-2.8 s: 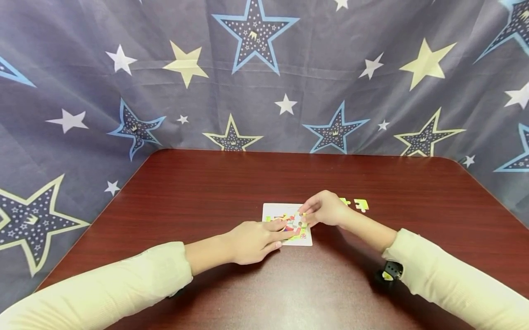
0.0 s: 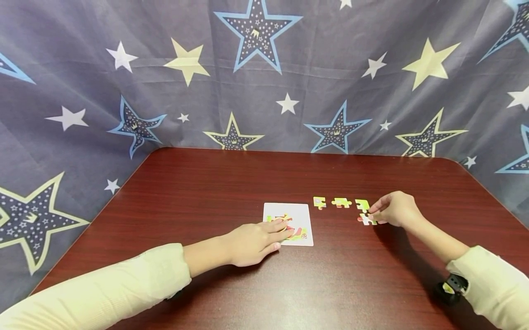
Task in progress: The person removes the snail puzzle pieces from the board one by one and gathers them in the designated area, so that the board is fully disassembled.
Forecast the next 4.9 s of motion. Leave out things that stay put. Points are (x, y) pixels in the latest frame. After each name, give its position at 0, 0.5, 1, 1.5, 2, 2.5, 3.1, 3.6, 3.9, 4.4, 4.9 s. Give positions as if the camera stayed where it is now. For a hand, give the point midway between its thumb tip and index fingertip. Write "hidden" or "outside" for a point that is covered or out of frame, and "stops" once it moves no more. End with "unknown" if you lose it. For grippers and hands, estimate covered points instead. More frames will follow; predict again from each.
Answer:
right hand: (363, 216) (363, 216) (364, 216) (360, 209) (329, 203) (298, 211) (288, 221) (288, 222) (288, 221) (288, 221) (284, 217)

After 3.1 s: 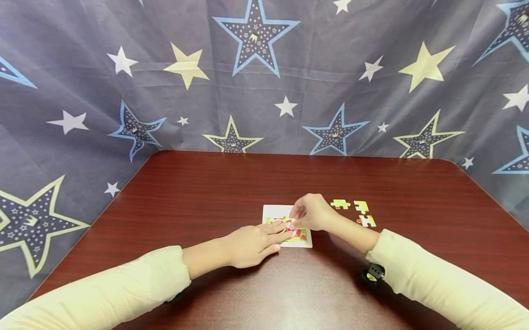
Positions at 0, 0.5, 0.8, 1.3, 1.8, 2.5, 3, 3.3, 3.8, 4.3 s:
red, orange and pink puzzle piece: (287, 223) (287, 223) (287, 223) (287, 223) (287, 222) (286, 221) (294, 221) (306, 219) (328, 217) (344, 219)
right hand: (287, 222) (287, 223) (287, 223) (287, 223) (283, 218) (279, 218) (288, 217) (301, 216) (322, 214) (337, 214)

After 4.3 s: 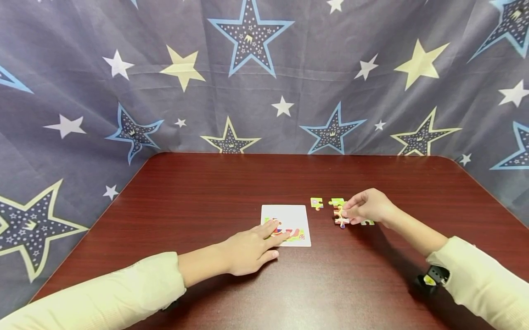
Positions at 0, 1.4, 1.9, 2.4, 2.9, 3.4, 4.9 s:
left hand: (279, 243) (276, 241) (276, 242) (275, 237) (274, 238) (272, 245) (266, 249)
right hand: (335, 212) (340, 212) (338, 209) (306, 211) (290, 214) (282, 218) (266, 221)

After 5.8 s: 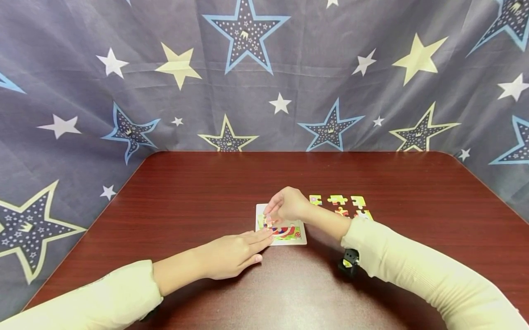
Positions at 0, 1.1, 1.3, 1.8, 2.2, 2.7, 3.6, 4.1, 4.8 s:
green and orange puzzle piece with red tab: (268, 221) (299, 215) (311, 214) (320, 214) (318, 213) (318, 214) (319, 215) (319, 215) hidden
right hand: (262, 218) (293, 210) (305, 210) (314, 210) (313, 210) (314, 210) (315, 212) (314, 212) (290, 227)

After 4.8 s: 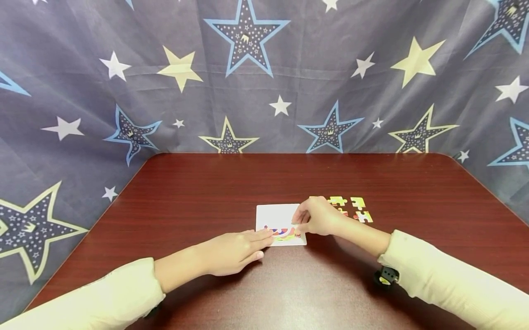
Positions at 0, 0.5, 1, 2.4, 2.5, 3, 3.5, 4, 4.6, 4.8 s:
pink and green corner puzzle piece: (293, 234) (294, 233) (294, 233) (293, 232) (293, 232) (299, 234) (318, 234) (342, 235) (368, 232) (370, 232)
right hand: (290, 227) (287, 231) (287, 230) (285, 229) (285, 228) (292, 230) (310, 228) (334, 230) (360, 230) (362, 230)

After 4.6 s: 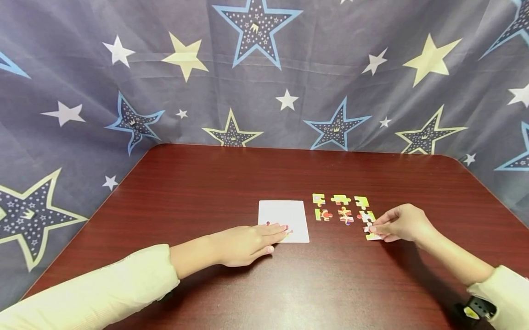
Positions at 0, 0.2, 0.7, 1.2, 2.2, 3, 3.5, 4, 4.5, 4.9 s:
right hand: (364, 230) (367, 230) (367, 231) (367, 229) (294, 224) (286, 229) (286, 230) (283, 229) (280, 225) (279, 225)

